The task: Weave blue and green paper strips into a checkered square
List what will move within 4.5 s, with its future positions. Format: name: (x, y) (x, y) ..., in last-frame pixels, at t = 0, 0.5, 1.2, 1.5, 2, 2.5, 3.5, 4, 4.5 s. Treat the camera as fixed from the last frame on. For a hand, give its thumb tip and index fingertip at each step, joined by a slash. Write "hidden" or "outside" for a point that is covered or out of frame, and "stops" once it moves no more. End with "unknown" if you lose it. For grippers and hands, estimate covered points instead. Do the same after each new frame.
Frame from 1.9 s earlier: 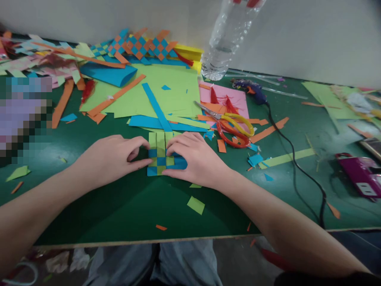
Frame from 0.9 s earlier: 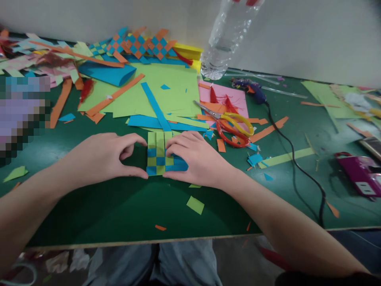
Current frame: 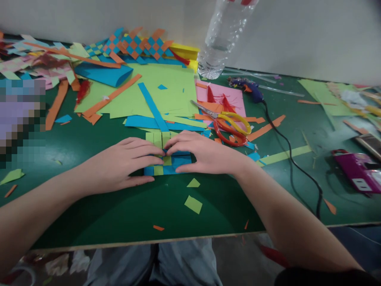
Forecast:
left hand: (153, 178)/(162, 166) (148, 175)/(162, 166) (142, 170)/(150, 170) (143, 171)/(148, 171) (143, 169)/(141, 165) (145, 167)/(141, 165) (148, 175)/(144, 169) stops
right hand: (174, 172)/(165, 160) (174, 172)/(166, 162) (159, 169)/(160, 155) (157, 168)/(154, 152) (156, 175)/(154, 153) stops

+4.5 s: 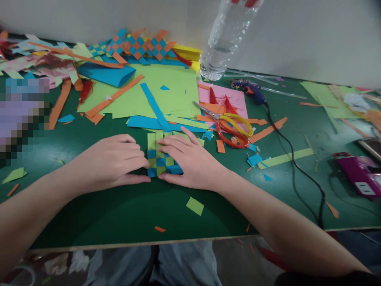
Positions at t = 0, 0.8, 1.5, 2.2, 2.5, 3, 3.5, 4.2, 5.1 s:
left hand: (150, 175)/(146, 169) (152, 175)/(151, 174) (148, 156)/(146, 152) (153, 164)/(144, 154) (151, 175)/(145, 153) (148, 178)/(141, 154) (146, 177)/(141, 155) (147, 177)/(141, 155) (152, 176)/(146, 154)
right hand: (159, 176)/(158, 154) (159, 176)/(158, 155) (158, 176)/(156, 150) (156, 180)/(162, 148) (161, 185)/(169, 152) (162, 181)/(168, 152) (162, 179)/(167, 154) (162, 179)/(167, 155) (158, 181)/(156, 144)

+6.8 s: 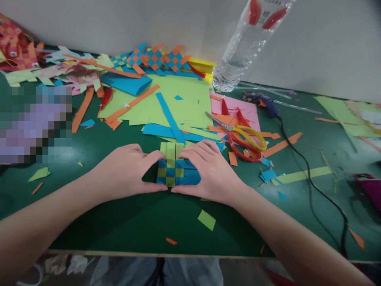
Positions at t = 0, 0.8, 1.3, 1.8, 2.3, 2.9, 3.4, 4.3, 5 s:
left hand: (166, 185)/(159, 161) (164, 181)/(157, 161) (161, 190)/(155, 163) (159, 187)/(155, 163) (167, 177)/(161, 162) (166, 174)/(164, 180) (164, 159)/(165, 160) (171, 173)/(185, 149) (165, 207)/(189, 194)
right hand: (169, 189)/(178, 162) (170, 185)/(176, 164) (170, 193)/(177, 165) (171, 191)/(178, 167) (170, 186)/(177, 161) (174, 176)/(177, 163) (189, 154)/(182, 155) (194, 152)/(179, 148) (168, 204)/(149, 177)

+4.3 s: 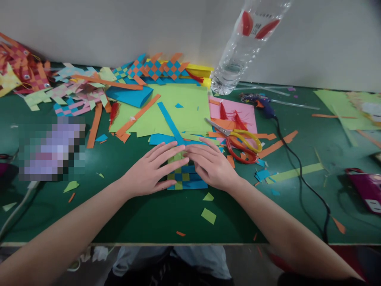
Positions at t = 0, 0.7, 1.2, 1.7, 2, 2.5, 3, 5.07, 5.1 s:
blue and green woven paper square: (183, 173) (176, 175) (171, 176) stops
left hand: (177, 179)/(187, 160) (174, 207)/(193, 196) (178, 188)/(197, 179) (172, 182)/(191, 170) (172, 176)/(187, 154) (171, 173)/(186, 145) (164, 146)/(179, 132) (155, 154)/(159, 147) (156, 156)/(160, 148)
right hand: (196, 161)/(182, 158) (177, 206)/(160, 185) (184, 192)/(167, 170) (181, 184)/(166, 162) (180, 186)/(170, 157) (168, 186)/(161, 151) (179, 177)/(166, 146) unknown

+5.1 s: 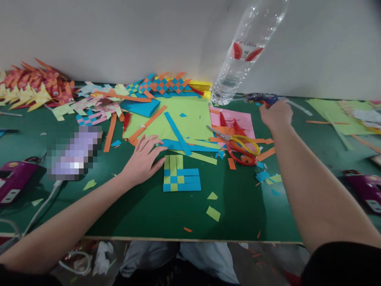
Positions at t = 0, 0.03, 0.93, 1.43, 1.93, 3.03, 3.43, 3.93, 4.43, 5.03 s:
purple hot glue gun: hidden hidden (217, 127) (207, 134) (207, 135) (206, 136) (195, 144) (191, 147) stops
left hand: (163, 157)/(166, 150) (164, 158)/(167, 151) (173, 171)/(170, 152) (174, 173)/(172, 154) (175, 173)/(173, 154) (173, 172)/(181, 167) (170, 184)/(175, 187) (172, 187)/(173, 189) (172, 188)/(173, 189) (171, 188)/(172, 191)

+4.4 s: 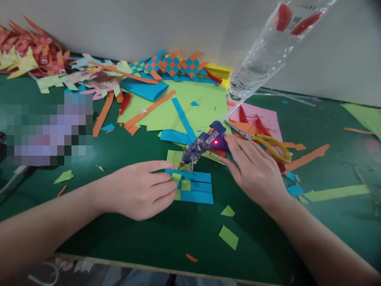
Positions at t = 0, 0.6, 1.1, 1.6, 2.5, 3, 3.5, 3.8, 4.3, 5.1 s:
purple hot glue gun: (210, 141) (209, 142) (210, 142) (210, 141) (225, 133) (268, 110) (288, 108) (292, 110) (286, 108) (286, 107)
left hand: (175, 195)/(175, 196) (173, 196)/(173, 199) (172, 197)/(173, 197) (173, 197)/(174, 196) (175, 198)/(175, 197) (174, 188)/(190, 196) (175, 177)/(169, 176) (175, 183)/(167, 180) (175, 188)/(170, 188) (178, 197)/(171, 192)
right hand: (221, 155)/(220, 136) (223, 154)/(220, 138) (224, 153)/(221, 137) (224, 153)/(220, 134) (225, 151)/(237, 126) (253, 132)/(280, 111) (274, 127)/(300, 109) (284, 126)/(304, 114) (280, 113)/(298, 114) (267, 135)/(269, 136)

